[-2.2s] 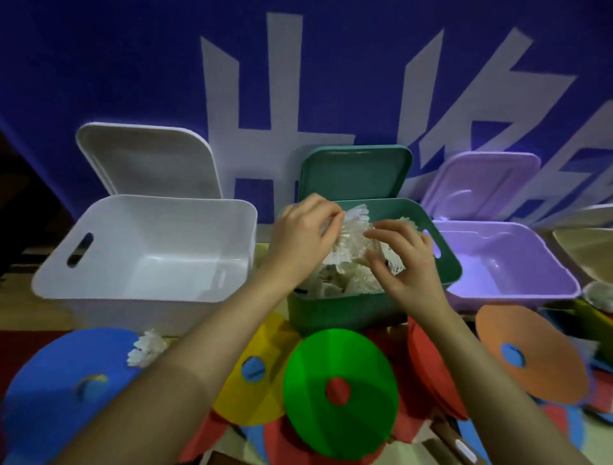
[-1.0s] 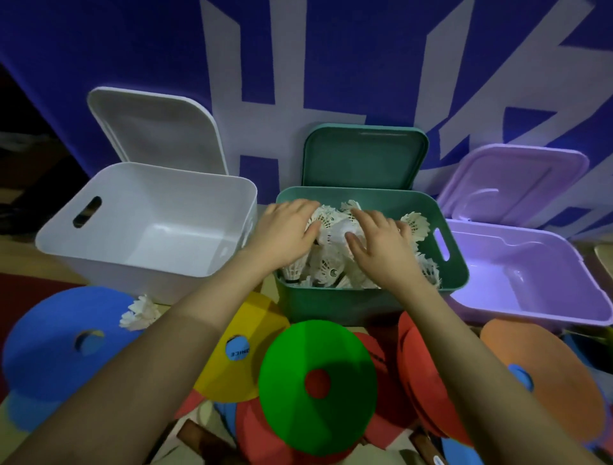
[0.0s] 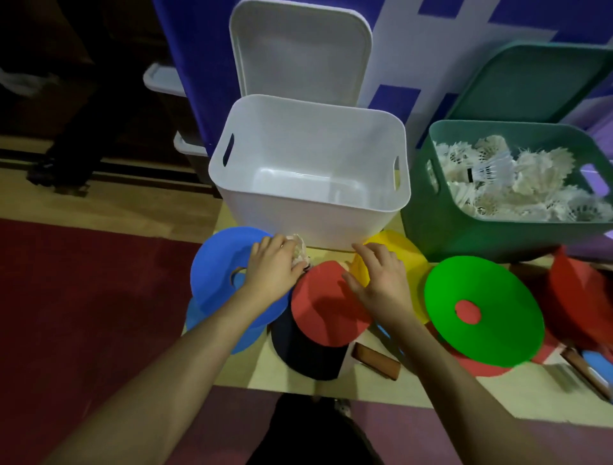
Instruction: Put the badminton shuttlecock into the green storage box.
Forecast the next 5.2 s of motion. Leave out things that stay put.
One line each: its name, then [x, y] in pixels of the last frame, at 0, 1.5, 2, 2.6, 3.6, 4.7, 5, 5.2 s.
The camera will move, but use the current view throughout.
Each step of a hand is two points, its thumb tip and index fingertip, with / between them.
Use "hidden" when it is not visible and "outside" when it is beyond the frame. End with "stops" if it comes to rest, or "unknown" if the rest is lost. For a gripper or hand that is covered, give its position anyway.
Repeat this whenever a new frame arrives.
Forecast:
white shuttlecock: [297, 250] [550, 178] hidden hidden hidden hidden hidden hidden
yellow disc: [397, 268] outside [588, 186] outside outside outside stops
left hand: [303, 256]/[295, 241] [557, 182]/[550, 180] [521, 192]/[501, 169] outside outside outside outside outside
right hand: [344, 272]/[355, 249] outside outside outside outside outside outside outside

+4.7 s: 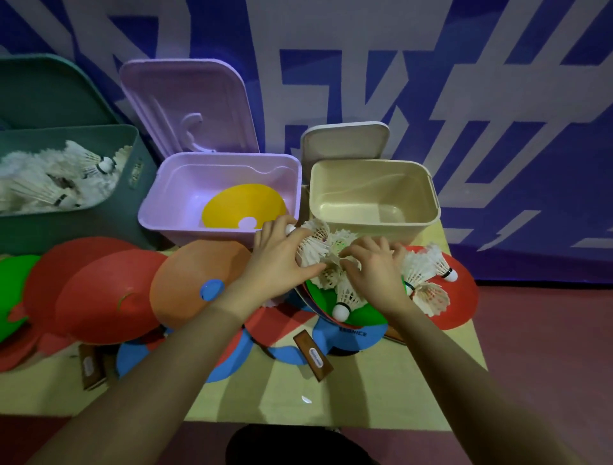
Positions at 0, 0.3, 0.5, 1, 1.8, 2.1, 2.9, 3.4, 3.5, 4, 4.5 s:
white shuttlecock: [308, 244] [297, 235] [293, 236] [160, 166] [88, 142] hidden hidden hidden hidden hidden hidden
white shuttlecock bunch: [338, 250] [335, 248] [337, 244] [215, 176] [99, 170] [98, 177] [98, 177] hidden hidden hidden hidden
white shuttlecock: [326, 275] [326, 275] [326, 275] [326, 275] [326, 275] [326, 275] [326, 275] [326, 275] [326, 275] [330, 277] [281, 223]
white shuttlecock: [347, 299] [347, 299] [347, 299] [347, 299] [347, 299] [347, 299] [347, 299] [347, 299] [347, 299] [353, 300] [315, 242]
left hand: [327, 264]/[310, 231] [308, 248]/[292, 221] [305, 248]/[290, 224] [175, 165]/[164, 151] [79, 145]/[90, 129] [92, 153]/[109, 146] [140, 144]/[152, 141] [316, 219]/[313, 214] [328, 236]/[324, 228] [331, 254]/[329, 253] [267, 198]/[266, 206]
right hand: [343, 257]/[341, 254] [329, 256]/[335, 252] [338, 253]/[339, 259] [219, 163]/[220, 168] [85, 159]/[97, 157] [81, 167]/[107, 155] [177, 155]/[189, 151] [349, 226]/[347, 218] [358, 250]/[359, 240] [354, 274]/[356, 269] [304, 217]/[304, 218]

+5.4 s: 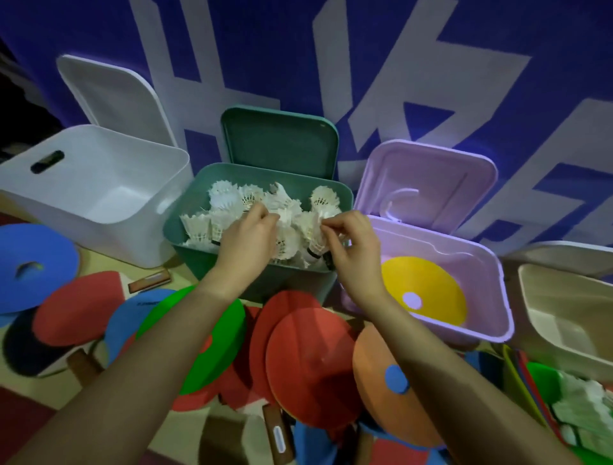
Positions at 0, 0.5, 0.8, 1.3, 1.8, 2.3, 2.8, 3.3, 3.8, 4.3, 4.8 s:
white shuttlecock: [283, 239] [278, 218] [278, 218] [278, 218] [278, 218] [278, 218] [278, 218] [278, 218] hidden hidden hidden
white shuttlecock: [589, 405] [589, 405] [589, 405] [589, 405] [589, 405] [606, 408] outside [516, 240] [297, 150] [262, 193] hidden
white shuttlecock: [596, 443] [596, 443] [596, 443] [596, 443] [596, 443] [599, 444] outside [529, 271] [326, 173] [305, 192] hidden
left hand: [271, 230]/[274, 223] [279, 246]/[280, 224] [291, 231]/[291, 211] [471, 247]/[450, 239] outside [612, 421]/[602, 407] outside [541, 261]/[508, 256] [300, 158]/[285, 155] [263, 190]/[259, 178] [319, 164]/[317, 149]
right hand: [327, 227]/[326, 230] [315, 259]/[325, 254] [340, 240]/[345, 229] [519, 266]/[500, 256] outside outside outside [547, 273]/[549, 280] [333, 164]/[332, 163] [298, 191]/[299, 200] [352, 175]/[352, 171]

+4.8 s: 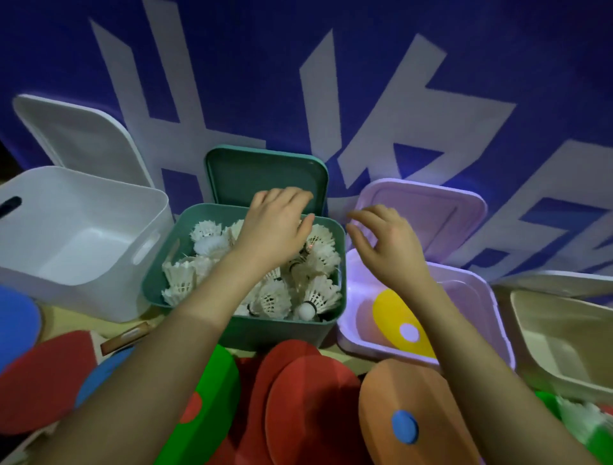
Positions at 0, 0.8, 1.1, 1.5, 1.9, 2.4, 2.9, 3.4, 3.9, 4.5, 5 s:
white shuttlecock: [596, 441] [596, 441] [596, 441] [611, 430] [606, 445] outside outside [586, 319] [278, 254] hidden hidden
white shuttlecock: hidden hidden hidden outside outside outside outside outside [315, 258] hidden hidden
left hand: [313, 212]/[309, 193] outside outside outside/[607, 402] [609, 440]/[603, 436] outside outside [596, 323]/[570, 320] [280, 255]/[272, 257] [241, 285]/[236, 259] [292, 252]/[287, 227]
right hand: [349, 223]/[347, 215] outside outside outside outside outside outside outside [331, 252]/[324, 241] [278, 309]/[270, 278] [332, 277]/[323, 256]

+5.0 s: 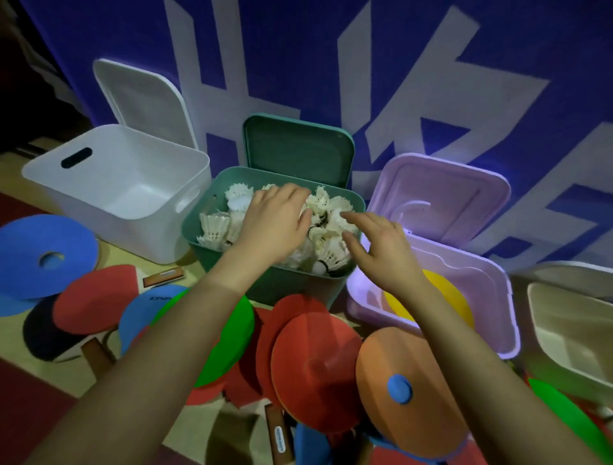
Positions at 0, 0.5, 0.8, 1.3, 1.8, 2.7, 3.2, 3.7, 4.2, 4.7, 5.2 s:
white shuttlecock: outside outside outside outside outside outside [480, 286] [345, 197] [291, 178] [283, 202] [283, 202]
white shuttlecock: outside outside outside outside outside outside [528, 345] [379, 225] [319, 204] hidden hidden
left hand: [311, 205]/[309, 185] [569, 332]/[533, 309] outside outside outside outside [487, 315]/[480, 288] [358, 212]/[348, 177] [291, 178]/[285, 153] [273, 202]/[279, 185] [270, 189]/[277, 172]
right hand: [344, 230]/[339, 215] outside/[594, 320] outside outside outside outside [526, 316]/[521, 309] [386, 203]/[374, 197] [325, 199]/[323, 195] [297, 217]/[310, 200] [300, 214]/[305, 199]

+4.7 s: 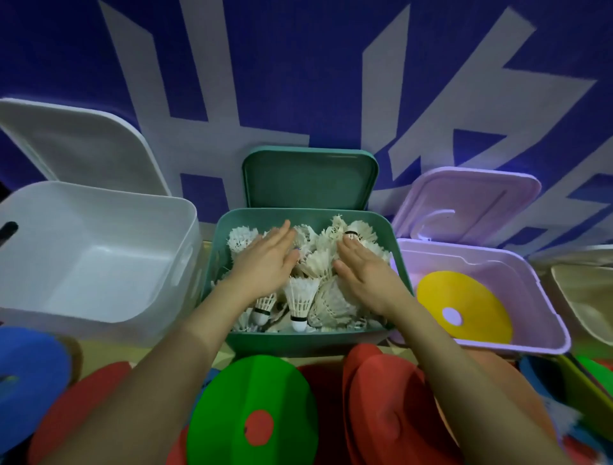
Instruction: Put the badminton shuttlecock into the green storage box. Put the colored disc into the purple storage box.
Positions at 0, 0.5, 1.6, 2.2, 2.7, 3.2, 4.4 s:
green-topped stack of discs: [589, 383] [589, 383] outside [570, 390] [550, 392] [578, 405] [546, 391]
left hand: [301, 249]/[296, 224] [298, 237]/[296, 211] outside/[590, 413] [607, 392]/[565, 363] [603, 396]/[586, 354] outside outside/[588, 364]
right hand: [336, 262]/[338, 236] [340, 258]/[336, 237] outside outside outside outside outside

